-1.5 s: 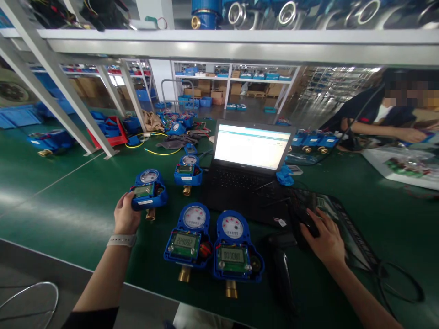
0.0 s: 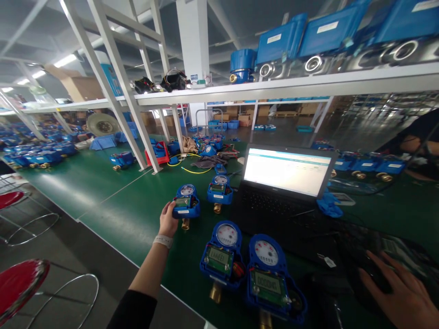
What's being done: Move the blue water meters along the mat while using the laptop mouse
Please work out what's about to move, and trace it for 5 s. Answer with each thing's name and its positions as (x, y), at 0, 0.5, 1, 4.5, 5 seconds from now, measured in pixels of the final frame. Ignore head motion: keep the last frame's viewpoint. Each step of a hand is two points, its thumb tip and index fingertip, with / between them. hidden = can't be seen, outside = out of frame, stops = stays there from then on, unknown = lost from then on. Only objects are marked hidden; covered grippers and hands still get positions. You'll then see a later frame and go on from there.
blue water meter: (222, 256) (222, 256) (222, 257) (114, 170) (114, 170)
blue water meter: (219, 189) (219, 189) (219, 189) (219, 191) (219, 208)
left hand: (174, 203)/(173, 202) (164, 210)/(163, 208) (211, 243)/(215, 248) (215, 188)/(211, 194) (213, 209)/(211, 211)

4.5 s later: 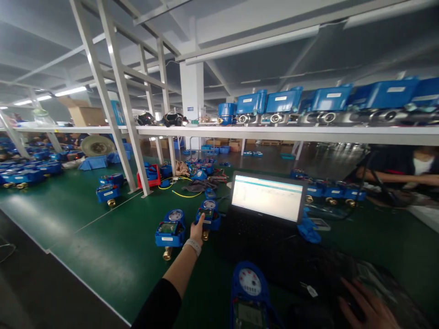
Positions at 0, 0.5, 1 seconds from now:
blue water meter: (208, 217) (207, 234) (201, 272)
left hand: (205, 213)/(201, 220) (202, 235)/(199, 237) (191, 283)/(190, 281)

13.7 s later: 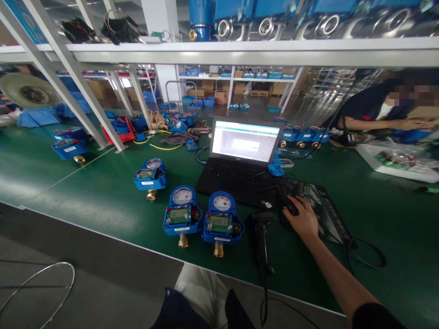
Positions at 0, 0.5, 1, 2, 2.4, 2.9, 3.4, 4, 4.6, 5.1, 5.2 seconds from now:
blue water meter: (182, 213) (182, 213) (182, 213) (182, 213) (181, 199) (184, 176) (183, 172) stops

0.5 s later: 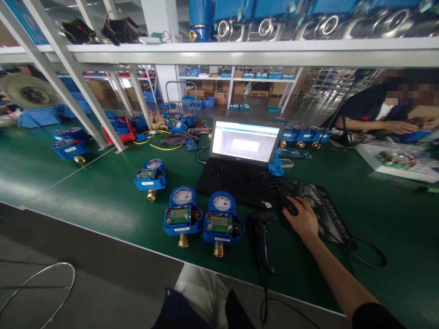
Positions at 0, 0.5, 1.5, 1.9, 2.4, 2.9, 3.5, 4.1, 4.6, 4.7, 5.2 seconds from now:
blue water meter: (182, 213) (182, 213) (182, 213) (181, 200) (184, 177) (183, 172) stops

